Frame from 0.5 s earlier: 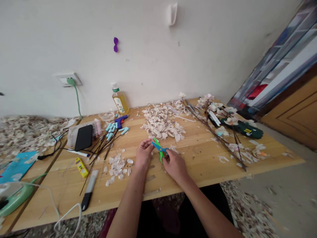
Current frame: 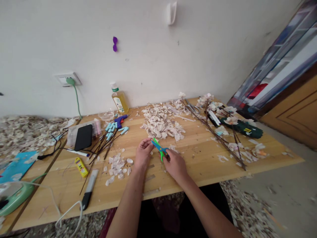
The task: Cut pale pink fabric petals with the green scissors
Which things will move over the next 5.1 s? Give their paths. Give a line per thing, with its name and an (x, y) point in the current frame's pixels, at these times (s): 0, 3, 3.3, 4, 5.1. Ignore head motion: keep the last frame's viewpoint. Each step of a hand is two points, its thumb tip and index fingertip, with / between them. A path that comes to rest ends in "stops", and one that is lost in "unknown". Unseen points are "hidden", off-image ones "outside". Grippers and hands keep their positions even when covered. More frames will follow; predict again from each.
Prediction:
black smartphone: (84, 138) (91, 155) stops
left hand: (154, 143)/(151, 140) (92, 145)/(86, 141) (96, 154)/(94, 151) (93, 150)/(91, 151) (95, 153)/(95, 148)

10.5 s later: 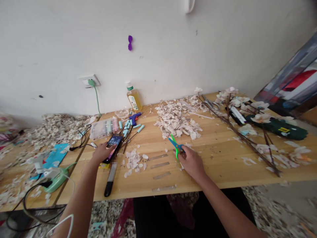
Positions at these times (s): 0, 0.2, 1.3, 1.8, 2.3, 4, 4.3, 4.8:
black smartphone: (112, 148) (111, 149) (111, 149) (112, 148) hidden hidden (102, 129) (102, 129)

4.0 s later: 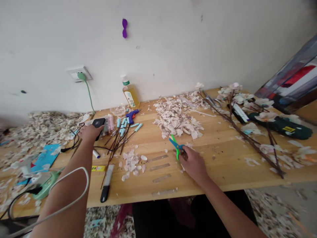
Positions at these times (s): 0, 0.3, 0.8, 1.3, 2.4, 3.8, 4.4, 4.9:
green and blue scissors: (177, 146) (178, 147) (177, 147) (178, 148) (186, 142) (198, 141) (198, 143) (213, 145)
right hand: (179, 154)/(180, 152) (179, 154)/(181, 150) (178, 154)/(180, 152) (179, 154)/(180, 152) (186, 148)/(183, 147) (192, 146)/(190, 139) (193, 145)/(191, 142) (208, 145)/(206, 142)

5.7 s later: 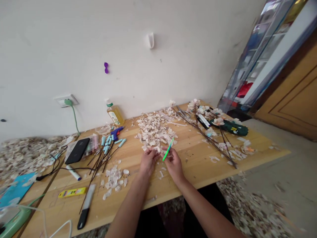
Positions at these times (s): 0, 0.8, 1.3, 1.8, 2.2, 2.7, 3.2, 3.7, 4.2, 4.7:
green and blue scissors: (167, 151) (166, 151) (154, 158) (154, 157) (160, 154) (153, 157) stops
pale pink fabric petal: (157, 150) (154, 154) (145, 150) stops
left hand: (158, 149)/(155, 150) (153, 151)/(155, 158) (145, 150)/(145, 149) (147, 151)/(147, 150) (147, 151)/(146, 151) (145, 151)/(143, 150) (148, 152)/(145, 150) (149, 152)/(148, 151) stops
right hand: (162, 154)/(164, 149) (163, 155)/(163, 153) (156, 165)/(157, 164) (156, 164)/(157, 164) (160, 160)/(159, 159) (158, 164)/(158, 161) stops

